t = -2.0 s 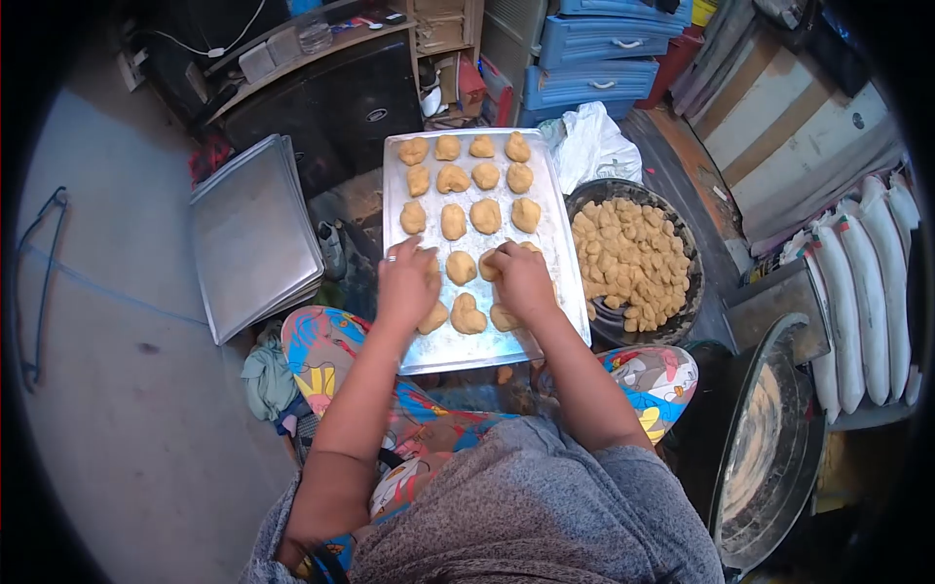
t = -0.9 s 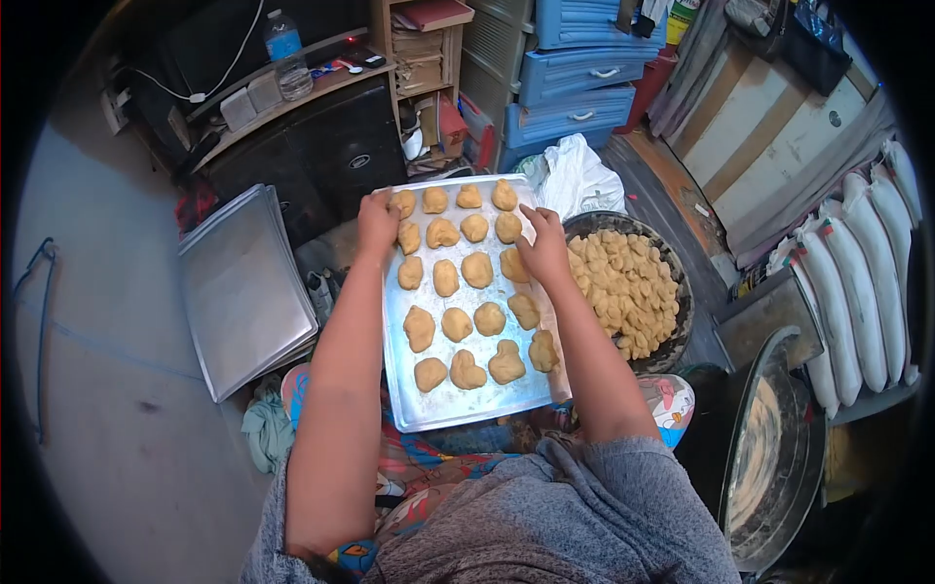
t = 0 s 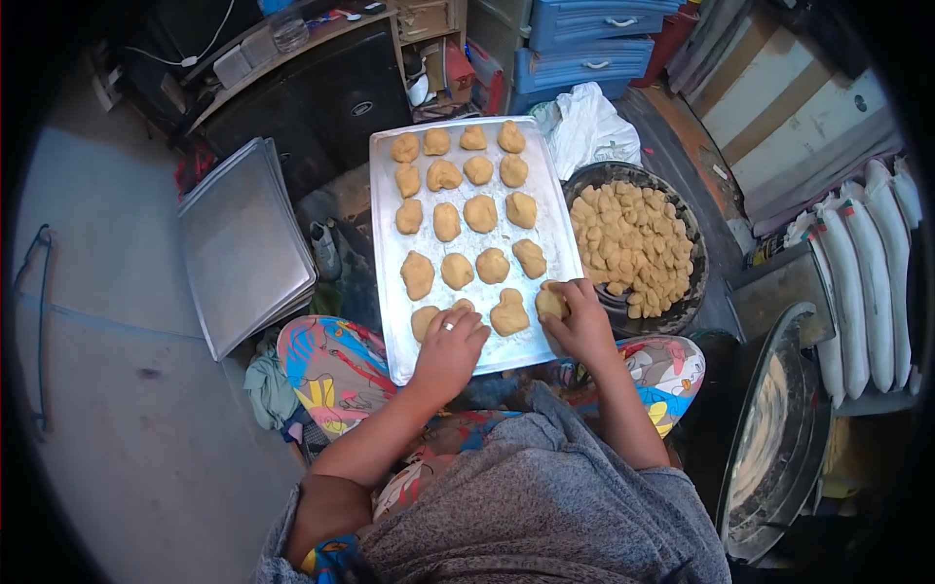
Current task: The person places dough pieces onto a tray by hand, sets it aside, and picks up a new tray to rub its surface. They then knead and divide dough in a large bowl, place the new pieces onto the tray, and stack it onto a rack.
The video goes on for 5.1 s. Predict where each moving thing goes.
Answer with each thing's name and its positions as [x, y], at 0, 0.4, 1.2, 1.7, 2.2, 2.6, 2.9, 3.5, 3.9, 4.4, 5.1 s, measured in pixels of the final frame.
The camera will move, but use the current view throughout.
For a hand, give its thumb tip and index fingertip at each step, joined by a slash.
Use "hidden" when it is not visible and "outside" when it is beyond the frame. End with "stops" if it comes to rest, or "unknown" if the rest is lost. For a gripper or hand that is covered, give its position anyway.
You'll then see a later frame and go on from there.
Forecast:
metal baking tray: [244, 245] [244, 245] [244, 245] [244, 245] [244, 245] [244, 245] [244, 245] [244, 248] [258, 250] [477, 233] [477, 239]
left hand: [484, 349]/[487, 328] [486, 315]/[481, 290] [449, 293]/[433, 258] [436, 292]/[415, 254] [409, 235]/[403, 208] [397, 239]/[385, 215] [245, 292]/[220, 291] [211, 346]/[215, 347] [206, 353]/[212, 347] [401, 352]/[394, 348] [399, 351]/[382, 336]
right hand: [548, 316]/[555, 293] [541, 311]/[543, 283] [482, 283]/[490, 243] [449, 301]/[455, 251] [507, 214]/[516, 189] [495, 214]/[500, 182] [308, 271]/[300, 248] [296, 270]/[312, 255] [312, 240]/[317, 239] [591, 316]/[598, 294] [580, 329]/[600, 295]

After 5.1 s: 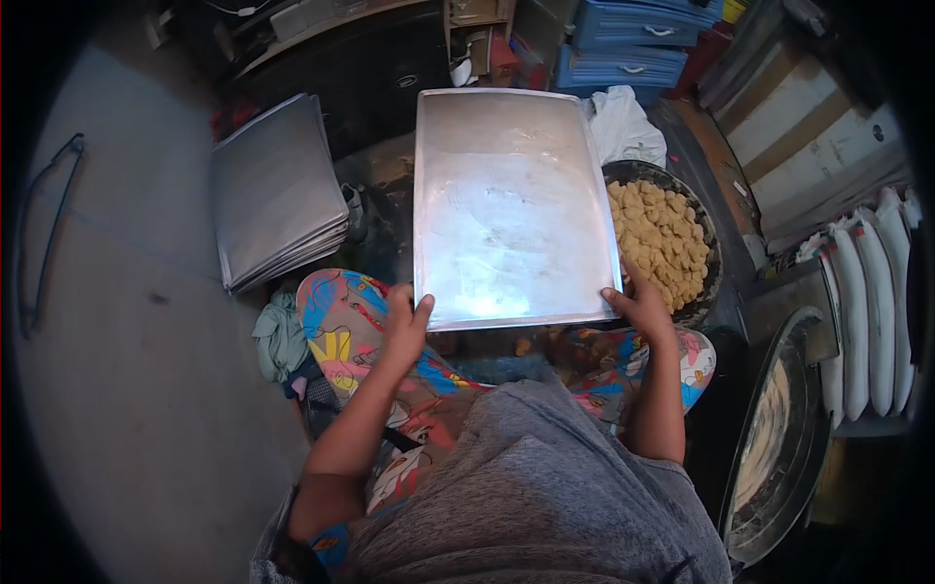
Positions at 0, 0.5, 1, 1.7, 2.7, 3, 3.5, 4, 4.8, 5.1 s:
metal baking tray: [511, 207] [538, 154] stops
single dough piece: [523, 347] [523, 347] hidden hidden [514, 177] [489, 130] stops
left hand: [427, 302]/[410, 287] [523, 164]/[485, 114] [562, 357]/[569, 326] [511, 347]/[513, 329] [527, 186]/[523, 157] [524, 170]/[500, 126] [671, 194]/[661, 179] [631, 224]/[618, 207] [650, 265]/[637, 248] [624, 244]/[598, 240]
right hand: [606, 298]/[625, 270] [549, 133]/[588, 95] [533, 371]/[526, 372] [511, 323]/[509, 317] [632, 291]/[620, 263] [574, 226]/[591, 186] [674, 240]/[689, 232] [677, 262]/[697, 259] [674, 254]/[693, 259] [658, 261]/[661, 271]

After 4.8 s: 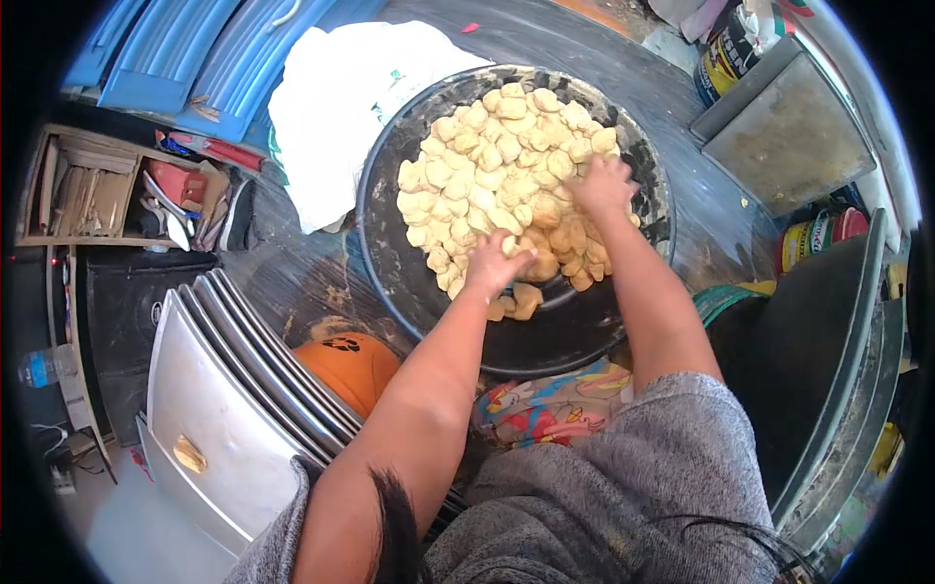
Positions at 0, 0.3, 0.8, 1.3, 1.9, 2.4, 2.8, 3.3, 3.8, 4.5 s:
large clump of dough pieces: hidden hidden hidden [514, 288] [494, 297] [499, 300] [495, 306] [431, 235] [270, 452] [309, 452]
left hand: [534, 253]/[502, 228] [480, 239]/[449, 251] [514, 246]/[482, 253] [497, 255]/[460, 260] [476, 240]/[442, 262] [486, 243]/[464, 268] [497, 260]/[483, 271] [296, 253]/[306, 244] [246, 520]/[226, 503] [163, 449]/[153, 438]
right hand: [563, 189]/[598, 164] [542, 233]/[562, 221] [550, 207]/[568, 196] [551, 239]/[581, 243] [509, 271]/[551, 277] [513, 264]/[521, 289] [493, 271]/[488, 287] [352, 278]/[350, 241] [245, 525]/[222, 478] [164, 440]/[148, 419]

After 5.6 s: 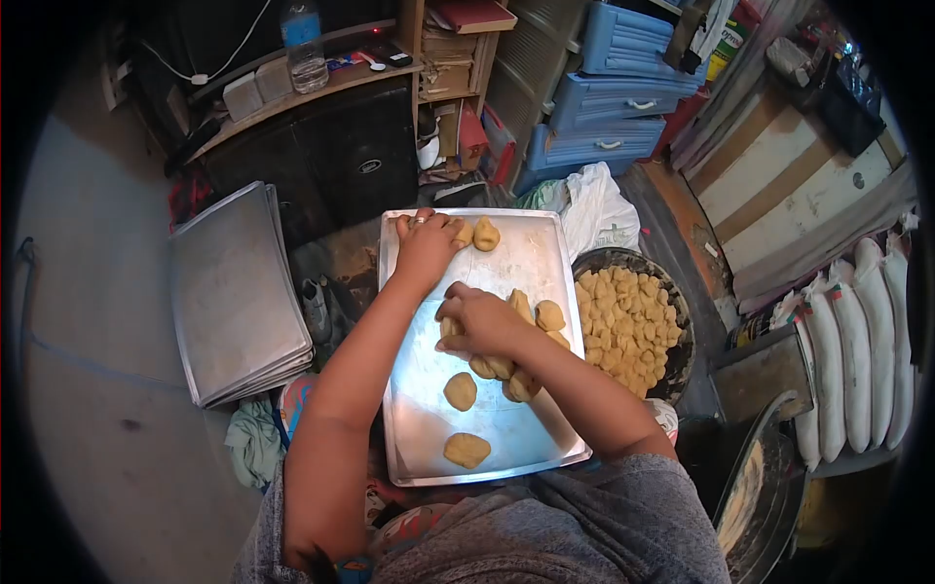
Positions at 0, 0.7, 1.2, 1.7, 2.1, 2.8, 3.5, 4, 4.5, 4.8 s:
large clump of dough pieces: [514, 347] [514, 347] [514, 347] [514, 347] [514, 347] [514, 347] [527, 366] [531, 384] stops
round dough piece: [460, 391] [460, 391] [460, 391] [451, 382] [421, 279] stops
left hand: [461, 248]/[460, 227] [467, 227]/[465, 202] [442, 235]/[435, 207] [457, 398]/[455, 367] [427, 278]/[419, 263] [488, 286]/[489, 266] [500, 382]/[502, 357] [413, 307]/[407, 283] [455, 290]/[454, 267] [456, 389]/[461, 364]
right hand: [450, 344]/[446, 322] [526, 233]/[527, 220] [497, 262]/[497, 239] [501, 303]/[490, 287] [476, 329]/[479, 305] [531, 318]/[529, 296] [537, 341]/[544, 320] [524, 278]/[527, 258] [502, 290]/[494, 265] [504, 376]/[499, 350]

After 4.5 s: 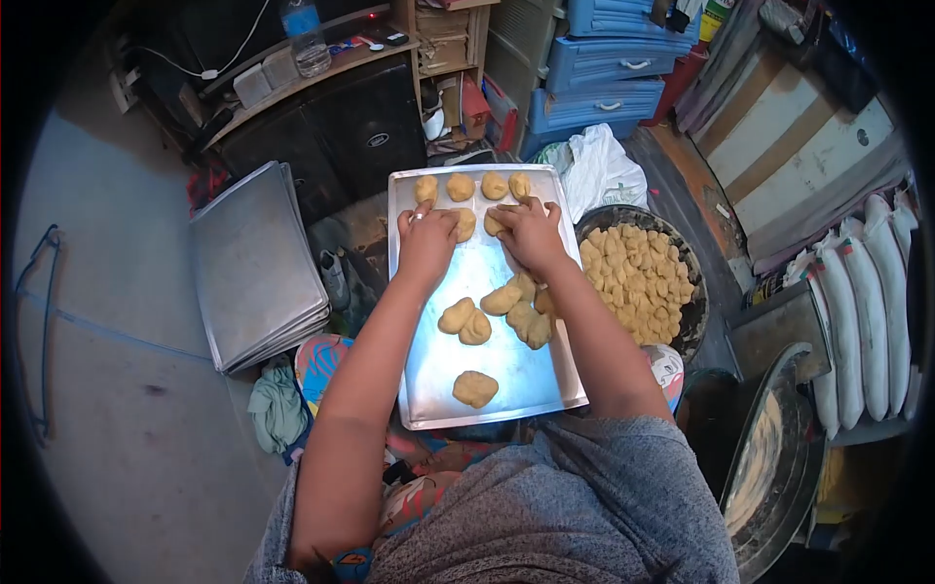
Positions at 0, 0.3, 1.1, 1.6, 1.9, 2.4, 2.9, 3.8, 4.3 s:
left hand: [458, 236]/[456, 215] [460, 327]/[465, 303] [463, 272]/[459, 247] [527, 304]/[523, 289] [510, 358]/[507, 339] [422, 281]/[416, 257] [446, 298]/[446, 277] [495, 197]/[492, 179] [464, 219]/[459, 204]
right hand: [502, 234]/[494, 211] [506, 312]/[501, 288] [496, 268]/[498, 249] [532, 267]/[541, 252] [556, 316]/[560, 303] [540, 308]/[543, 292] [537, 259]/[548, 247] [518, 188]/[521, 166] [514, 240]/[512, 223]

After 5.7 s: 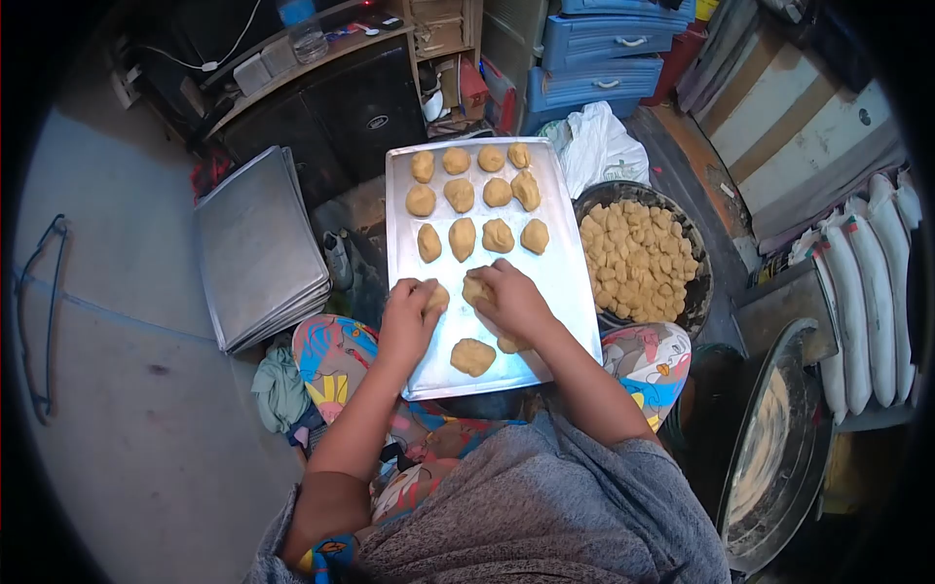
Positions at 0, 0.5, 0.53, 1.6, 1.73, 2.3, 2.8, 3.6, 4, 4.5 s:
flat dough piece: [472, 356] [472, 356] [472, 356] [459, 357] [442, 345] [478, 321] [468, 331] [455, 345] [448, 345] [440, 346]
small handful of dough pieces: hidden hidden hidden hidden hidden hidden [589, 296] [542, 325] [524, 342] [530, 339]
left hand: [442, 312]/[434, 283] [476, 297]/[475, 270] [478, 300]/[478, 274] [450, 370]/[455, 343] [432, 356]/[432, 335] [605, 316]/[613, 294] [610, 276]/[614, 262] [463, 330]/[459, 315] [488, 356]/[482, 338] [516, 352]/[518, 333]
right hand: [479, 304]/[476, 278] [517, 345]/[506, 312] [515, 327]/[513, 296] [459, 373]/[465, 353] [443, 366]/[449, 342] [619, 253]/[626, 249] [578, 301]/[611, 298] [549, 333]/[542, 306] [531, 346]/[525, 322] [555, 325]/[564, 323]

